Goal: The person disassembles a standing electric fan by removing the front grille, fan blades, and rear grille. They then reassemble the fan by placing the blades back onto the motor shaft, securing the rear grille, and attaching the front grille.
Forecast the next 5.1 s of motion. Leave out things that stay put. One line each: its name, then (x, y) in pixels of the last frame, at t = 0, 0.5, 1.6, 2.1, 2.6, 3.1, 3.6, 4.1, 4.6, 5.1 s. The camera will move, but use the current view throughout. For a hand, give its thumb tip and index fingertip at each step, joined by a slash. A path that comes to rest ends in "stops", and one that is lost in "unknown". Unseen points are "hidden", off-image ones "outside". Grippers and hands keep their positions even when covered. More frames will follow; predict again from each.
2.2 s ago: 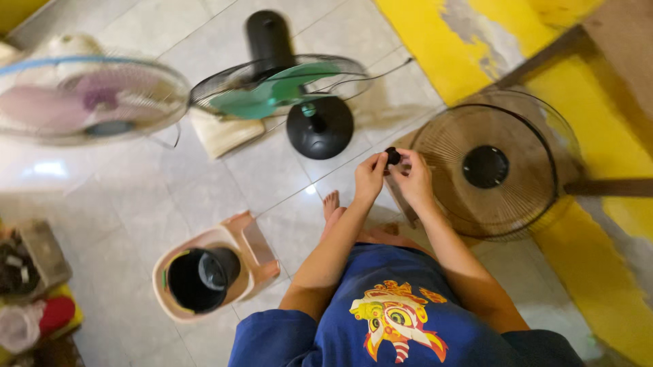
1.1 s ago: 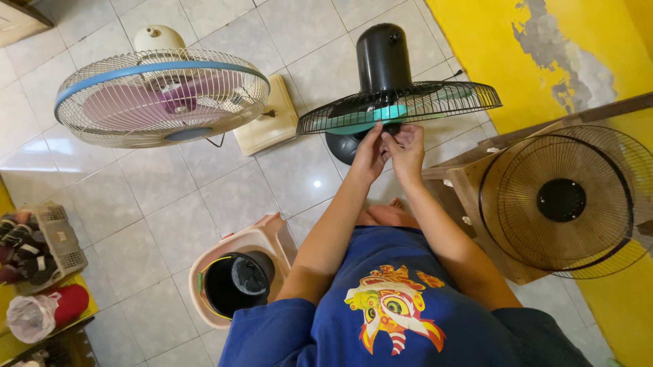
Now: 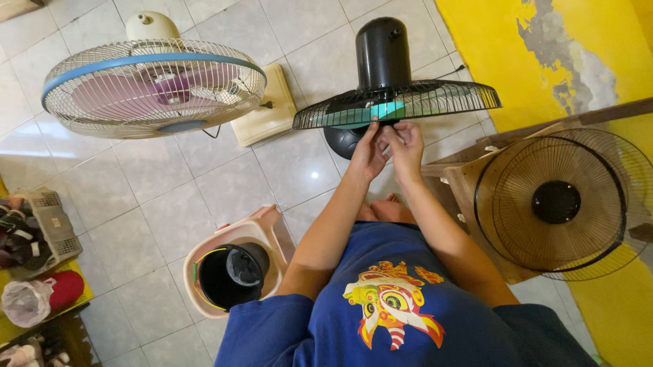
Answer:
right hand: (387, 128)/(397, 124) (383, 130)/(400, 124) (392, 127)/(397, 122) (392, 132)/(394, 127) (393, 127)/(399, 123) (399, 133)/(401, 127) (399, 134)/(404, 125) (402, 137)/(407, 125) (399, 138)/(401, 129) (404, 135)/(407, 125)

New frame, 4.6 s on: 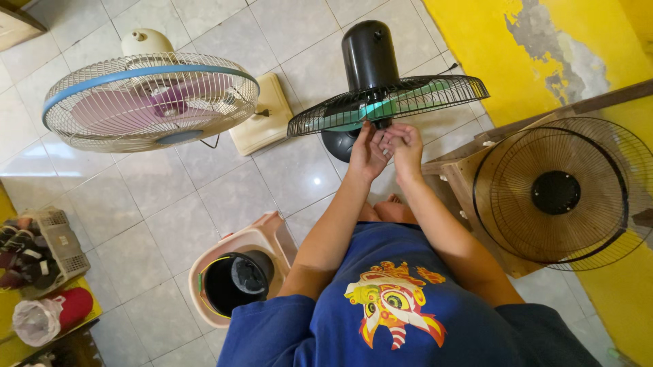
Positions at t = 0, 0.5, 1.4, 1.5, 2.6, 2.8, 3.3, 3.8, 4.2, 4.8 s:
right hand: (394, 137)/(395, 128) (399, 134)/(401, 124) (398, 136)/(402, 125) (396, 139)/(400, 126) (395, 130)/(393, 123) (382, 126)/(390, 122) (380, 125)/(390, 122) (383, 126)/(394, 124) stops

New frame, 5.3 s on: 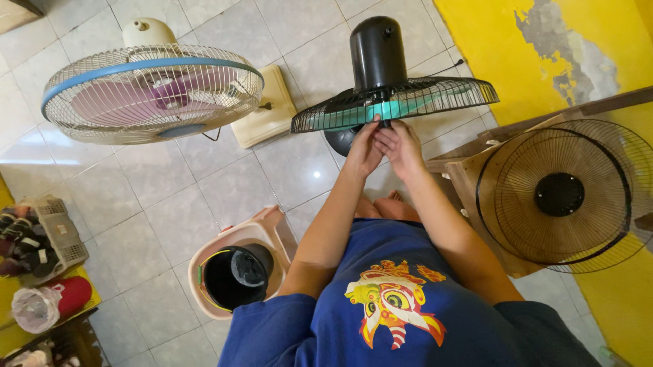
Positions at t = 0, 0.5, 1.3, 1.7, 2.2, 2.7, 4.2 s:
black blade cap nut: (386, 123) (387, 119) (390, 122) (402, 123) (436, 124) stops
green fan blades: (384, 110) (383, 107) (385, 110) (399, 109) (437, 110) stops
left hand: (375, 120)/(381, 119) (375, 122)/(380, 120) (379, 121)/(380, 123) (376, 126)/(394, 125) (483, 180)/(492, 180) (498, 208)/(493, 209) (536, 209)/(520, 182)
right hand: (396, 124)/(391, 122) (385, 124)/(393, 122) (393, 126)/(397, 125) (414, 137)/(410, 133) (490, 195)/(486, 191) (568, 261)/(568, 256) (594, 260)/(594, 265)

